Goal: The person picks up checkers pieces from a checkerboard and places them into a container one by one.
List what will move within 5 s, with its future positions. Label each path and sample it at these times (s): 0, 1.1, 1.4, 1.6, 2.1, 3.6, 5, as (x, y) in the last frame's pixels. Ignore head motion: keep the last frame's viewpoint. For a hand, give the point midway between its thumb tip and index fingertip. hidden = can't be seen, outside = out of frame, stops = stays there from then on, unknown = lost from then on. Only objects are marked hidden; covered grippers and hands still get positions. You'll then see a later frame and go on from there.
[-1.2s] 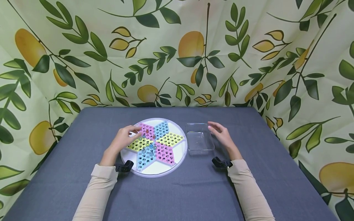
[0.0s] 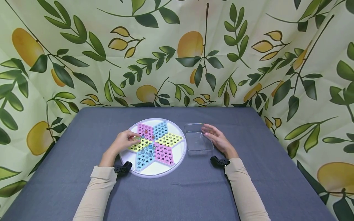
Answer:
green glass marble: (139, 138) (141, 135) (146, 134) (150, 133) (158, 132) (182, 138) (190, 143)
left hand: (140, 140) (141, 137) (145, 135) (149, 134) (159, 133) (183, 139) (192, 144)

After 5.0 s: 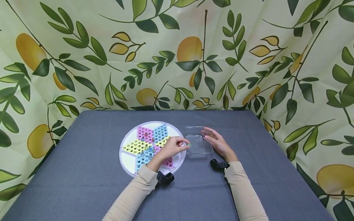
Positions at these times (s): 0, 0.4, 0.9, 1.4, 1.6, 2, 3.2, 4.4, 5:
green glass marble: (190, 145) (201, 155) stops
left hand: (191, 147) (191, 146) (187, 143) (178, 140) (174, 138) (167, 134) (151, 133) (144, 139) (143, 141)

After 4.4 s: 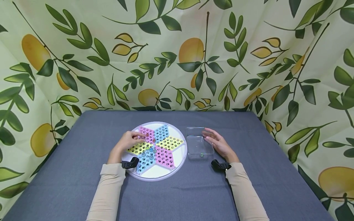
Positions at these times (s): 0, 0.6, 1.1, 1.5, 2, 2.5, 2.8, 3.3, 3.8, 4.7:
blue glass marble: (144, 140) (144, 140) (144, 140) (144, 140) (144, 140) (144, 140) (144, 138) (145, 138) (147, 136) (150, 136)

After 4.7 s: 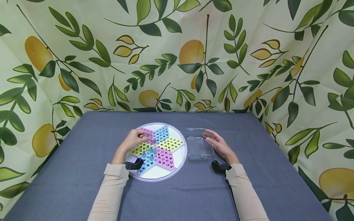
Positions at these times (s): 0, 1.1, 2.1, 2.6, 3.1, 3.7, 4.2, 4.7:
blue glass marble: (150, 136) (157, 136) (166, 136) (170, 136) (173, 136) (176, 136) (180, 136) (185, 137)
left hand: (151, 138) (158, 138) (167, 138) (171, 138) (174, 137) (178, 137) (182, 138) (187, 139)

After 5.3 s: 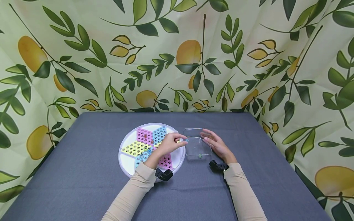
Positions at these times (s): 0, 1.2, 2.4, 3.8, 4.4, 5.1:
blue glass marble: (186, 140) (189, 145) (203, 153) stops
left hand: (189, 142) (191, 147) (186, 142) (168, 134) (161, 132) (152, 132)

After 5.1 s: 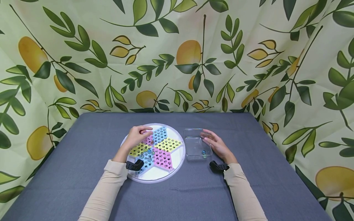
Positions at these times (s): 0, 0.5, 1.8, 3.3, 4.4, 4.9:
left hand: (152, 132) (148, 133) (146, 136) (146, 136) (149, 135) (152, 135)

